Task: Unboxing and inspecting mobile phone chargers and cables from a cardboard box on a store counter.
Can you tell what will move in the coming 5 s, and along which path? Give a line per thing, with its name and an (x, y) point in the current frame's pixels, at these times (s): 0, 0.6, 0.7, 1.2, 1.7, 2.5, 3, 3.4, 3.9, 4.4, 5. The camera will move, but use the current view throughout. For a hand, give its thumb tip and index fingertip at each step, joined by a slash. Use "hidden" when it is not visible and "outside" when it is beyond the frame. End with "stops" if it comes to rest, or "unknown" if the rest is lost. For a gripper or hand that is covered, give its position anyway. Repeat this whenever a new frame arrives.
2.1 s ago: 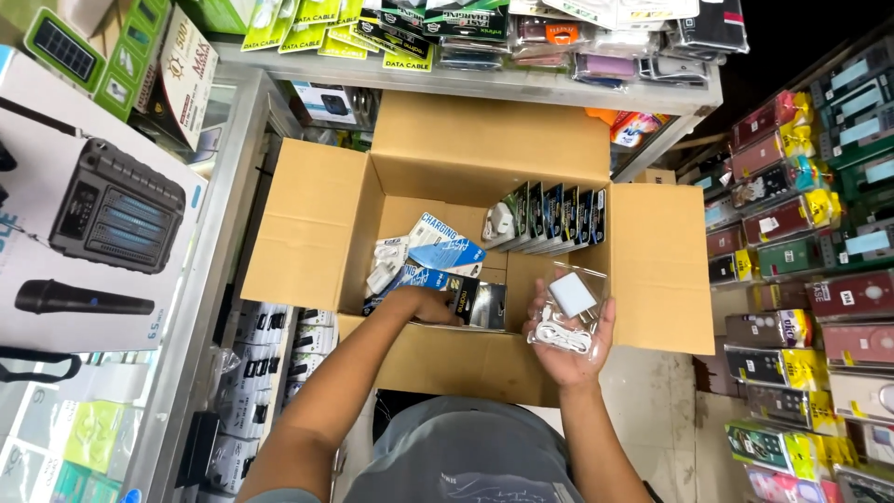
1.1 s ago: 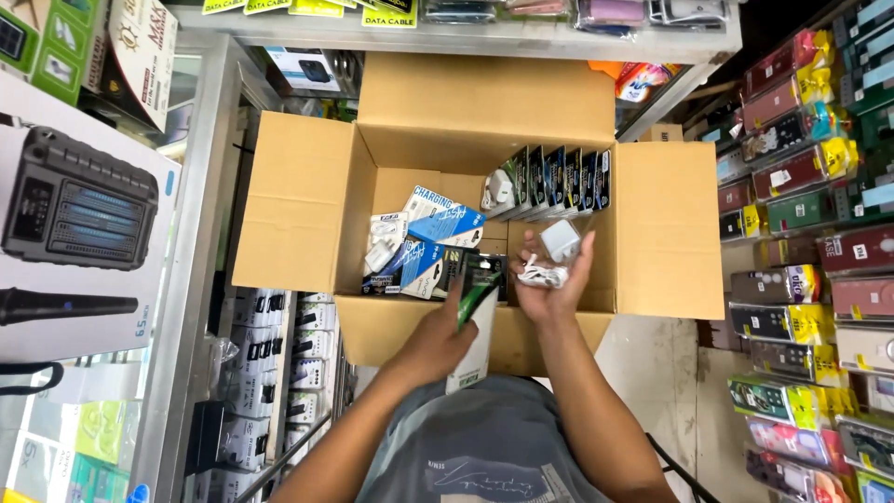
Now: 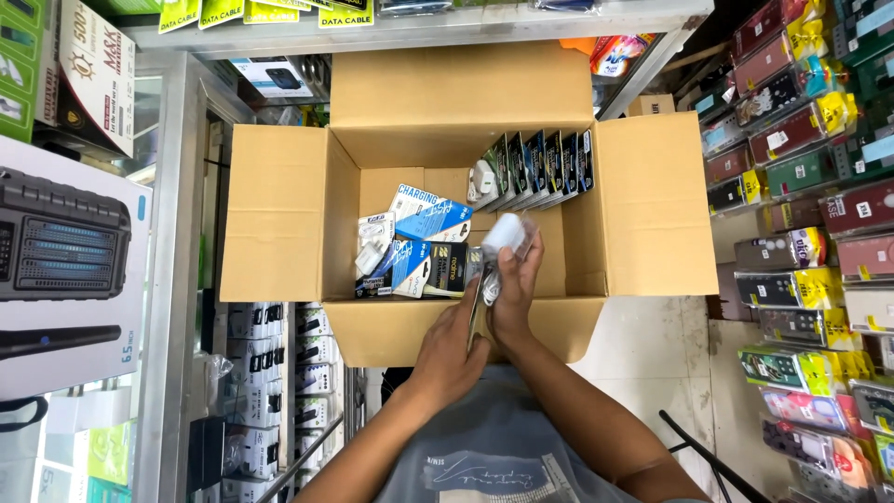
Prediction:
clear blister tray with coiled white cable: (499, 261) (498, 268) (487, 267) (461, 273) (429, 279) (361, 287) (411, 294) (441, 299) (444, 302) (451, 303) (455, 307)
white charger adapter: (506, 235) (456, 212) (456, 212) (456, 212) (456, 212) (422, 206) (465, 213) (482, 243) (458, 267) stops
green and white charger backing card: (475, 310) (476, 304) (464, 307) (451, 335) (434, 322) (377, 344) (400, 346) (415, 349) (417, 350) (419, 353) (422, 355)
left hand: (478, 340)/(470, 277) (476, 313)/(474, 274) (461, 300)/(467, 272) (430, 287)/(455, 281) (432, 304)/(430, 285) (362, 318)/(346, 283) (396, 309)/(388, 276) (423, 313)/(415, 276) (440, 304)/(430, 272) (446, 306)/(433, 274) (458, 312)/(437, 278)
right hand: (508, 253)/(528, 223) (512, 253)/(514, 228) (494, 253)/(507, 228) (453, 269)/(483, 235) (436, 280)/(449, 250) (429, 213)/(425, 192) (479, 224)/(476, 186) (488, 256)/(481, 212) (484, 235)/(451, 225) (472, 257)/(459, 219) (473, 282)/(455, 236)

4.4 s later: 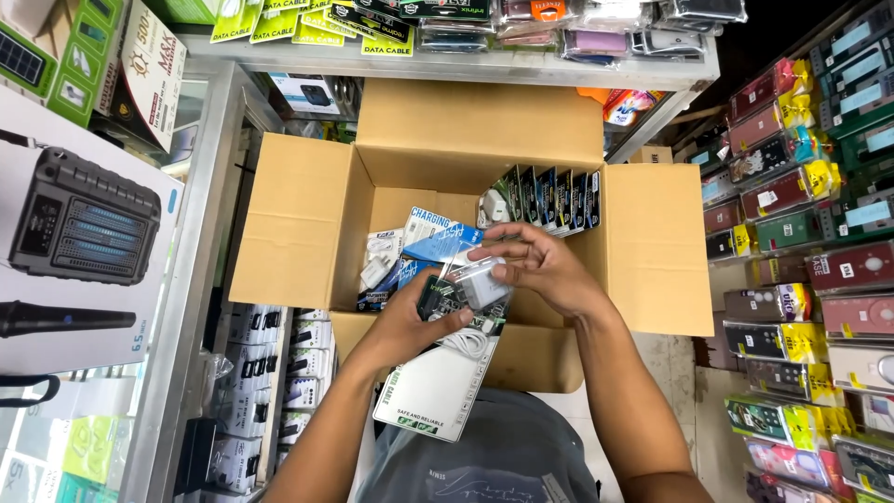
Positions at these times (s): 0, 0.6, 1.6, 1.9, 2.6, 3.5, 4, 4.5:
clear blister tray with coiled white cable: (472, 316) (476, 320) (484, 315) (486, 322) (492, 314) (449, 356) (454, 374) (459, 375)
white charger adapter: (483, 284) (488, 286) (492, 283) (499, 288) (504, 283) (454, 325) (451, 343) (456, 344)
green and white charger backing card: (439, 362) (442, 365) (451, 367) (454, 369) (446, 372) (439, 361) (452, 355) (455, 354)
left hand: (469, 318)/(457, 287) (480, 325)/(460, 291) (478, 317)/(473, 293) (480, 321)/(471, 298) (490, 314)/(468, 302) (428, 288)/(442, 284) (421, 295)/(441, 287) (426, 303)/(446, 293)
right hand: (496, 273)/(486, 236) (496, 297)/(481, 252) (520, 247)/(491, 241) (528, 267)/(502, 256) (527, 265)/(508, 251) (469, 321)/(457, 287) (462, 329)/(449, 311) (496, 294)/(485, 270)

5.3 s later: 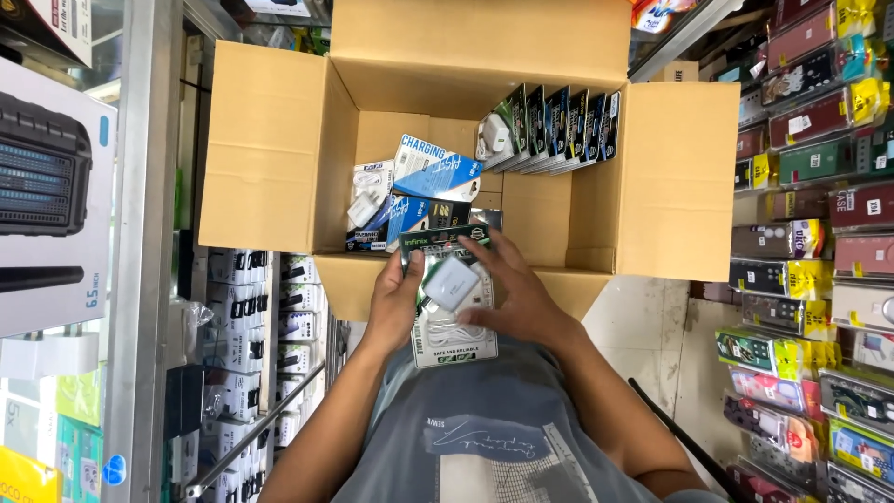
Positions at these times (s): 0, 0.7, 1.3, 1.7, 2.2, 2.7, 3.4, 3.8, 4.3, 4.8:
clear blister tray with coiled white cable: (454, 313) (471, 262) (487, 220) (485, 230) (489, 235) (472, 265) (466, 288) (456, 328) (449, 318) (480, 137)
white charger adapter: (450, 282) (471, 229) (503, 182) (501, 198) (503, 203) (478, 234) (469, 256) (453, 302) (456, 296) (505, 135)
green and white charger backing card: (450, 296) (466, 297) (468, 297) (467, 299) (469, 300) (463, 308) (463, 310) (452, 307) (453, 290) (502, 135)
left hand: (417, 253)/(433, 239) (431, 253)/(458, 257) (434, 255)/(463, 261) (423, 248)/(453, 254) (429, 252)/(459, 261) (421, 252)/(457, 259) (421, 255)/(459, 262) (413, 254)/(446, 255) (433, 235)/(449, 254) (418, 162)/(421, 139)
right hand: (462, 307)/(464, 235) (473, 271)/(480, 197) (492, 219)/(526, 153) (492, 232)/(526, 168) (494, 237)/(521, 175) (475, 271)/(491, 202) (479, 246)/(469, 225) (465, 283)/(449, 272) (480, 250)/(478, 223) (555, 147)/(548, 143)

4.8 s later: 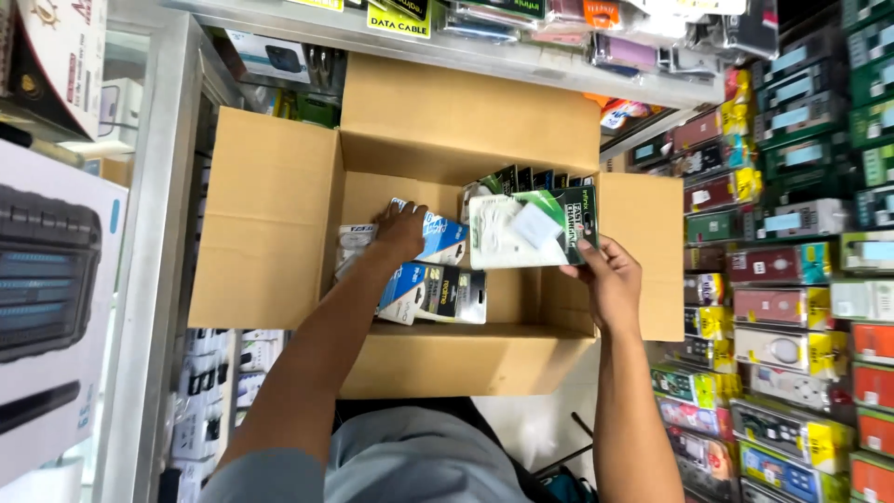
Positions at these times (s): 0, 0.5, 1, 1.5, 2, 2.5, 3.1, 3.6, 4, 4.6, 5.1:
clear blister tray with coiled white cable: (513, 229) (497, 208) (484, 214) (482, 220) (484, 206) stops
white charger adapter: (534, 226) (504, 202) (485, 208) (484, 214) (487, 202) stops
green and white charger backing card: (532, 228) (505, 202) (494, 211) (492, 217) (488, 217) (515, 201) stops
blue and white Vivo charger pack: (433, 235) (435, 244) (419, 232) (391, 247) (342, 280) (421, 302) (496, 298) (506, 303) (502, 298) (504, 285) (521, 265)
left hand: (427, 232)/(429, 208) (413, 230)/(430, 226) (394, 238)/(403, 229) (376, 271)/(366, 254) (356, 278)/(398, 269) (420, 296)/(486, 326) (467, 352)/(465, 311) (485, 376)/(451, 288) (482, 379)/(442, 283) (463, 362)/(448, 271) (461, 342)/(464, 311)
right hand: (583, 244)/(575, 238) (535, 216)/(539, 204) (510, 219)/(520, 212) (509, 222)/(518, 214) (512, 224)/(526, 201) (474, 281)/(478, 228) (534, 290)/(552, 252) (508, 378)/(561, 266) (505, 382)/(558, 263) (528, 339)/(559, 259) (538, 315)/(560, 258)

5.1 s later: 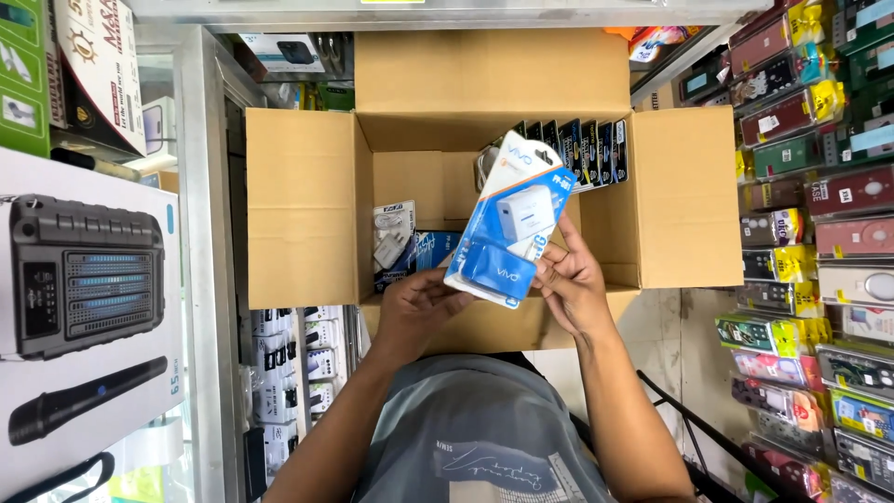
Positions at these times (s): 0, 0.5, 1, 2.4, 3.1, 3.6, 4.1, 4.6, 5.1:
blue and white Vivo charger pack: (511, 219) (515, 278) (527, 286) (584, 214) stops
blue and white Vivo backing card: (430, 251) (430, 251) (430, 251) (430, 251) (422, 235) (428, 241) (439, 243) stops
clear blister tray with white Vivo charger and blue insert: hidden hidden hidden hidden hidden (442, 248) (449, 261) (443, 268) (448, 263)
left hand: (464, 301)/(465, 272) (435, 285)/(440, 270) (437, 281)/(443, 266) (405, 268)/(407, 254) (444, 258)/(423, 247) (386, 226)/(385, 235) (379, 205)/(383, 205) stops
right hand: (537, 267)/(557, 208) (589, 278)/(595, 263) (597, 288)/(598, 283) (609, 221)/(622, 197) (614, 216)/(625, 198) (504, 238)/(503, 207) (490, 288)/(477, 269) (480, 294)/(471, 284) (483, 293)/(469, 282)

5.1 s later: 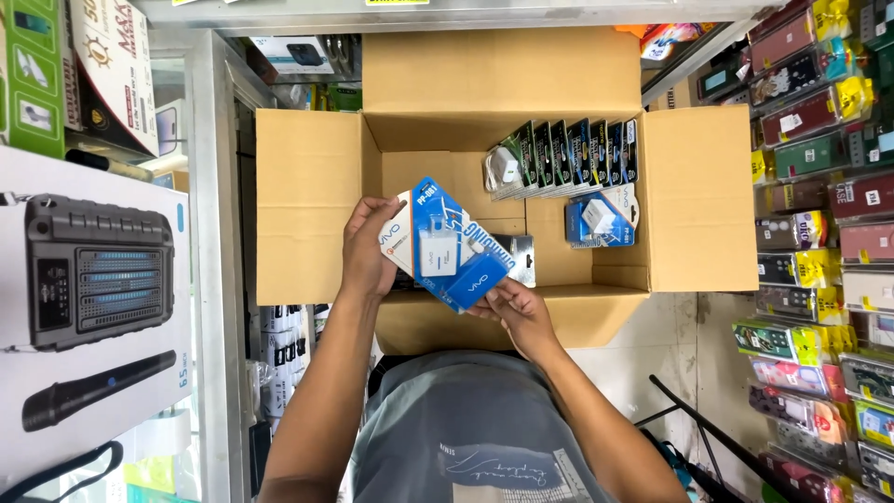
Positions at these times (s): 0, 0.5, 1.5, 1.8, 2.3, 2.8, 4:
blue and white Vivo backing card: (443, 243) (446, 244) (433, 223) (445, 223) (451, 198) (440, 181) (455, 235)
clear blister tray with white Vivo charger and blue insert: (455, 263) (459, 264) (474, 276) (483, 281) (488, 278) (462, 270) (324, 255)
left hand: (388, 203)/(388, 206) (396, 203)/(393, 205) (373, 195)/(404, 176) (384, 190)/(422, 177) (417, 246)/(464, 208) (407, 231)/(460, 215) (315, 261)/(318, 242)
right hand: (490, 294)/(477, 282) (494, 293)/(480, 284) (500, 291)/(487, 263) (506, 296)/(487, 260) (490, 275)/(494, 254) (464, 305)/(481, 252) (488, 237)/(499, 206)

